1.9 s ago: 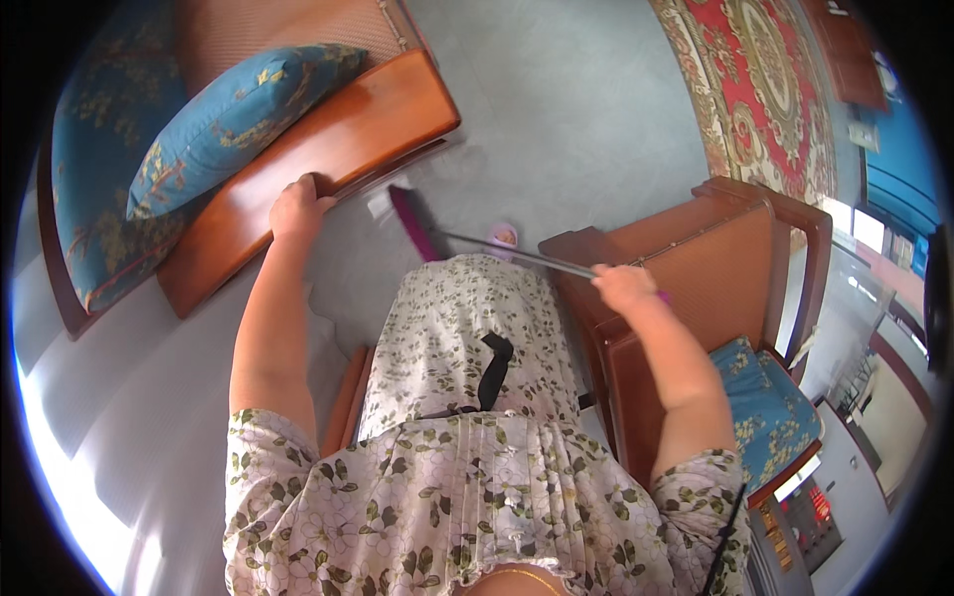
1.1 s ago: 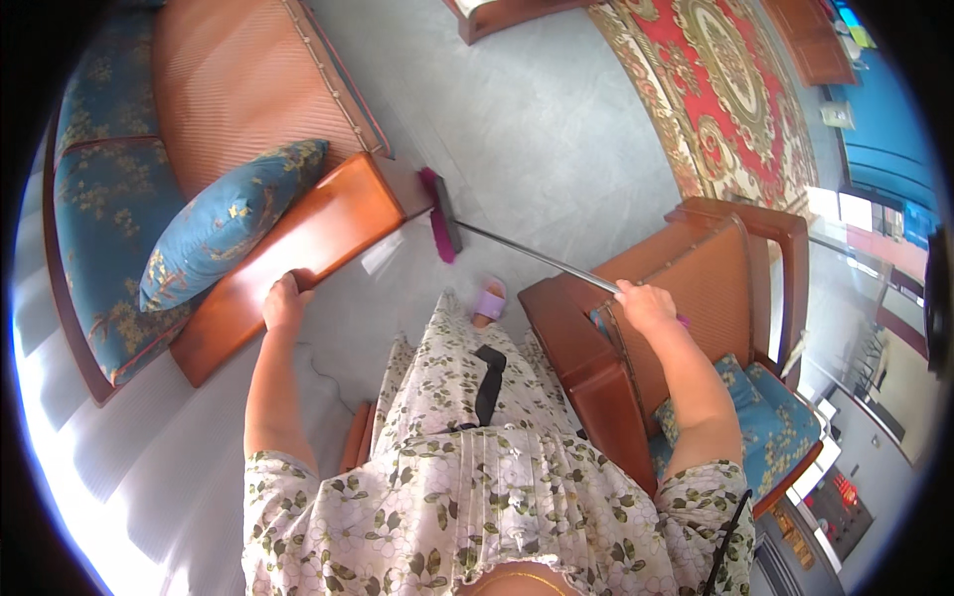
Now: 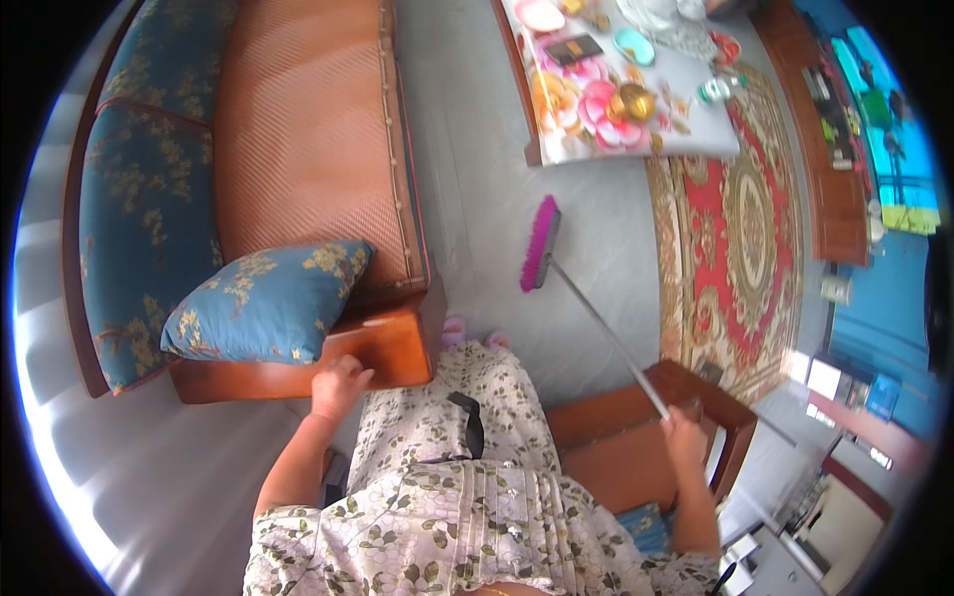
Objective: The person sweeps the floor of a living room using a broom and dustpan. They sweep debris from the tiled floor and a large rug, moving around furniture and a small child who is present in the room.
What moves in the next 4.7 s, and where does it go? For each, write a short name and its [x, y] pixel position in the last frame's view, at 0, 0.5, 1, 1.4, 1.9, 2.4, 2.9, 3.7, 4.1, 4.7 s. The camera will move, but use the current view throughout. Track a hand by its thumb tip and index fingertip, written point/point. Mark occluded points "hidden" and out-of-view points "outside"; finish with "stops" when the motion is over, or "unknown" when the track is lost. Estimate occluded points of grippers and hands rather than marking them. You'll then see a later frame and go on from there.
broom with purple bristles and metal handle: [599, 319] [532, 184] [494, 43] [519, 133] [504, 88] [513, 81] [515, 85] [556, 195] [514, 178] [436, 244]
left hand: [369, 374]/[356, 373] [393, 297]/[385, 311] [386, 297]/[384, 312] [384, 302]/[384, 316] [384, 301]/[383, 315] [384, 301]/[383, 316] [382, 300]/[381, 314] [380, 300]/[378, 313] [381, 308]/[378, 320] unknown
right hand: [666, 423]/[672, 410] [598, 296]/[595, 295] [515, 80]/[516, 66] [571, 211]/[566, 183] [546, 160]/[547, 140] [580, 124]/[565, 108] [573, 136]/[563, 114] [647, 286]/[642, 275] [597, 248]/[600, 248] [447, 244]/[448, 243]

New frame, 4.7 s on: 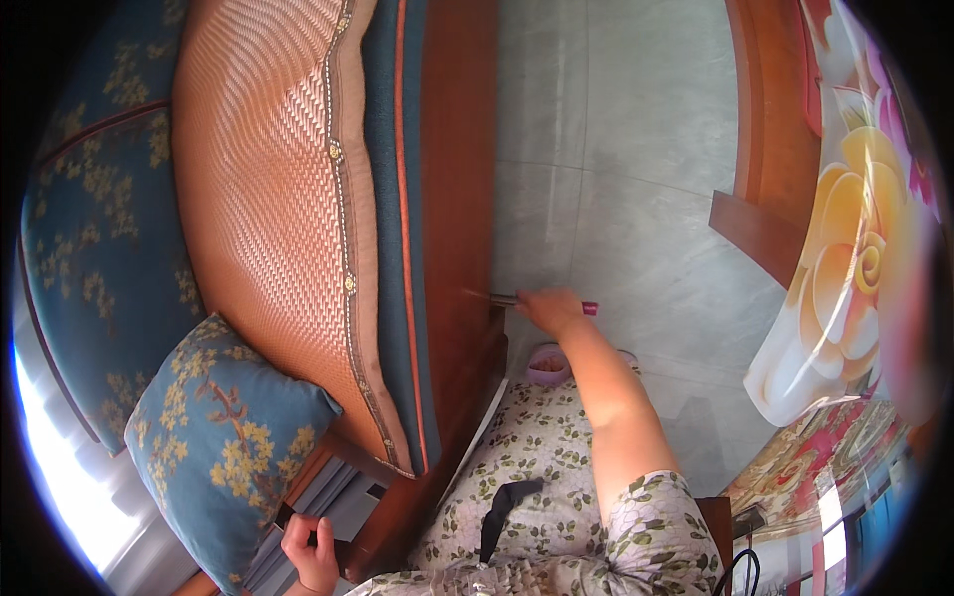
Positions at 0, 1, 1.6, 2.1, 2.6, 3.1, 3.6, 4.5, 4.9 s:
broom with purple bristles and metal handle: [504, 299] [514, 232] [654, 339] [733, 17] [674, 432] [718, 382] [626, 546] [703, 546] [592, 462]
right hand: [520, 309]/[525, 299] [535, 244]/[541, 237] [668, 545]/[678, 530] [761, 228]/[787, 165] outside/[697, 568] [697, 542]/[733, 500] outside outside [630, 569]/[642, 550]

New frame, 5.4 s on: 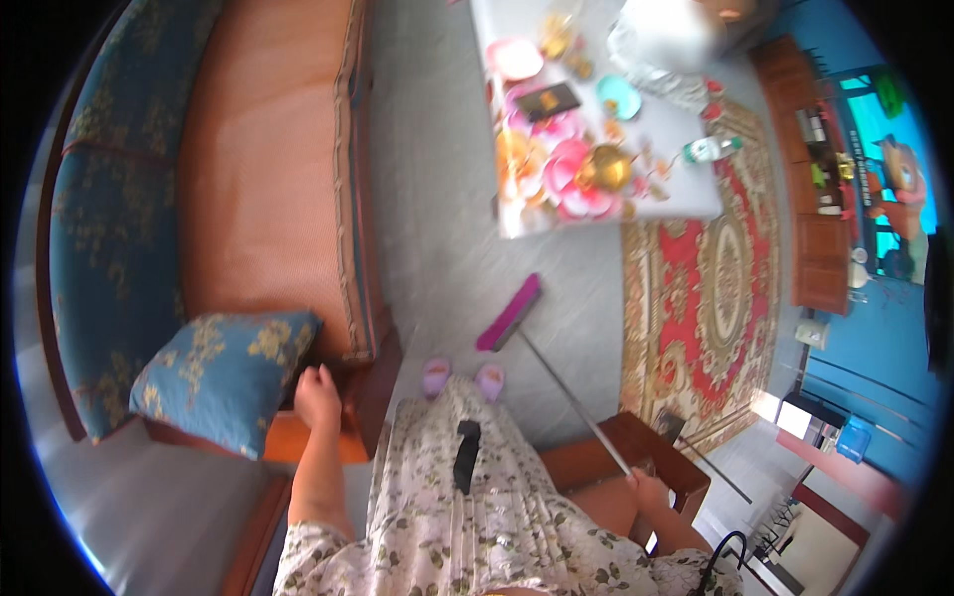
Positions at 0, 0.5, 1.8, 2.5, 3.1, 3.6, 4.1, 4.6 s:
broom with purple bristles and metal handle: [569, 395] [435, 191] [472, 288] [506, 338] [512, 388] [608, 399] [531, 405] [654, 402]
left hand: [322, 367]/[320, 381] [319, 370]/[318, 383] [322, 373]/[319, 387] [312, 363]/[309, 380] [309, 361]/[303, 374] [308, 356]/[301, 368] [338, 389]/[333, 386] [386, 461]/[387, 455]
right hand: [631, 476]/[633, 467] [473, 265]/[474, 260] [516, 379]/[514, 372] [571, 407]/[571, 401] [570, 473]/[572, 462] [632, 478]/[639, 469] [576, 467]/[576, 458] [684, 465]/[688, 455]

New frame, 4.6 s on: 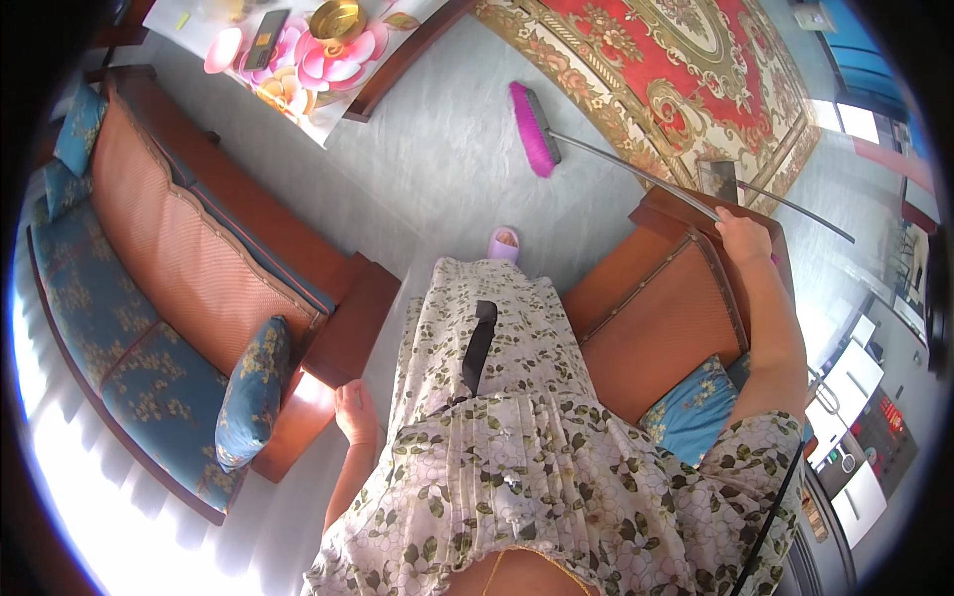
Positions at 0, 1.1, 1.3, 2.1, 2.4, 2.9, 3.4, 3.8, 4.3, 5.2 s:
broom with purple bristles and metal handle: [626, 165] [545, 154] [473, 133] [481, 117] [546, 151] [531, 87] [593, 113] [615, 120] [587, 173] [697, 124]
left hand: [363, 390]/[361, 385] [360, 389]/[359, 386] [338, 346]/[338, 343] [331, 333]/[330, 331] [363, 333]/[361, 331] [360, 322]/[358, 319] [387, 306]/[385, 303] [380, 307]/[377, 304] [399, 290]/[398, 288] [418, 295]/[415, 291]
right hand: [719, 228]/[719, 212] [628, 234]/[629, 230] [547, 186]/[551, 190] [555, 182]/[557, 180] [610, 246]/[610, 243] [587, 165]/[585, 169] [644, 211]/[644, 212] [662, 215]/[659, 218] [677, 239]/[680, 236] [786, 202]/[784, 190]

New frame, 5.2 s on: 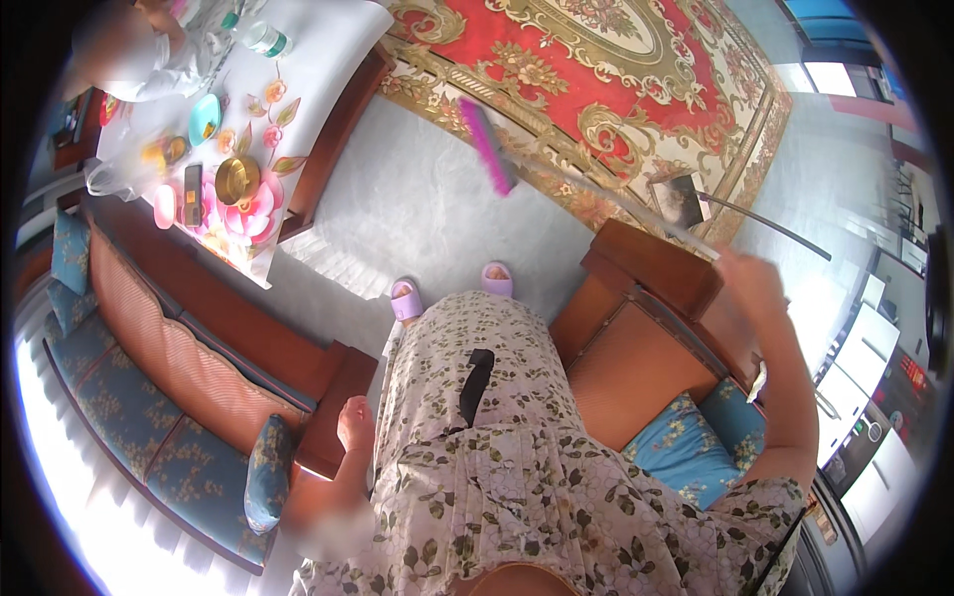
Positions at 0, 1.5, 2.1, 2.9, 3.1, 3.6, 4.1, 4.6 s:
broom with purple bristles and metal handle: [604, 192] [596, 121] [556, 101] [436, 334] [397, 370] [544, 162] [583, 107] [625, 121]
left hand: [366, 405]/[364, 400] [268, 339]/[269, 337] [272, 196]/[274, 195] [390, 18]/[393, 18] [397, 18]/[400, 19] [379, 33]/[379, 34] [352, 34]/[352, 35] [330, 40]/[330, 41]
right hand: [721, 265]/[720, 247] [683, 191]/[692, 190] [634, 164]/[639, 172] [323, 384]/[331, 384] [362, 370]/[351, 373] [483, 164]/[506, 172] [532, 148]/[554, 158] [582, 157]/[602, 153]

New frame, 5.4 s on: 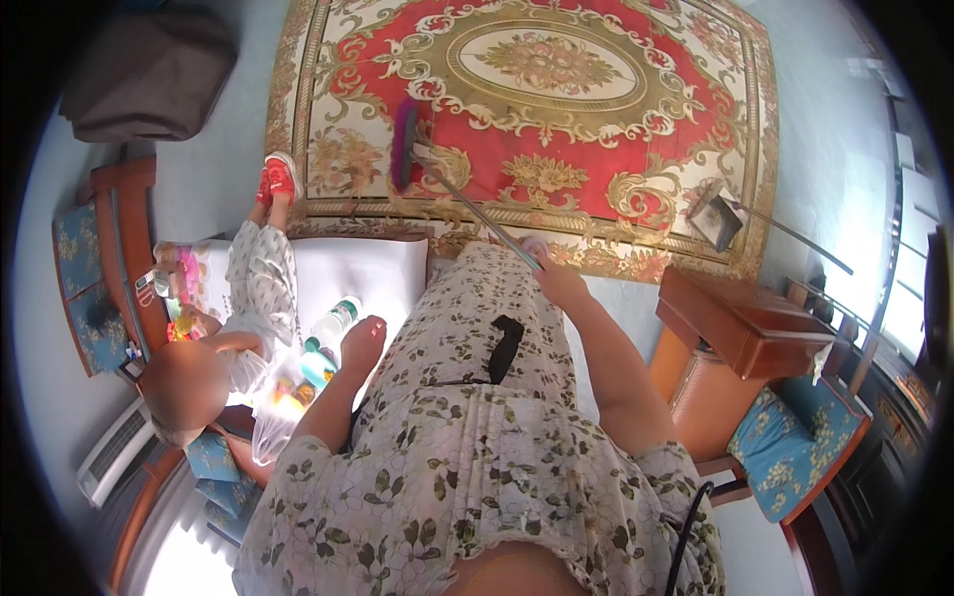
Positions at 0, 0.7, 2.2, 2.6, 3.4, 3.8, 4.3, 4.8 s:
broom with purple bristles and metal handle: [477, 213] [573, 213] outside [609, 56] outside [321, 58] outside outside
left hand: [381, 321]/[381, 321] [386, 316]/[385, 315] [346, 134]/[344, 144] [340, 116]/[340, 127] [343, 169]/[347, 176] [315, 166]/[320, 173] [321, 131]/[327, 142] [306, 121]/[311, 129]
right hand: [539, 273]/[543, 258] [632, 314]/[629, 311] [519, 5]/outside [638, 121]/[638, 131] [572, 10]/[572, 9] [388, 15]/[383, 19] [605, 0]/[618, 15] outside

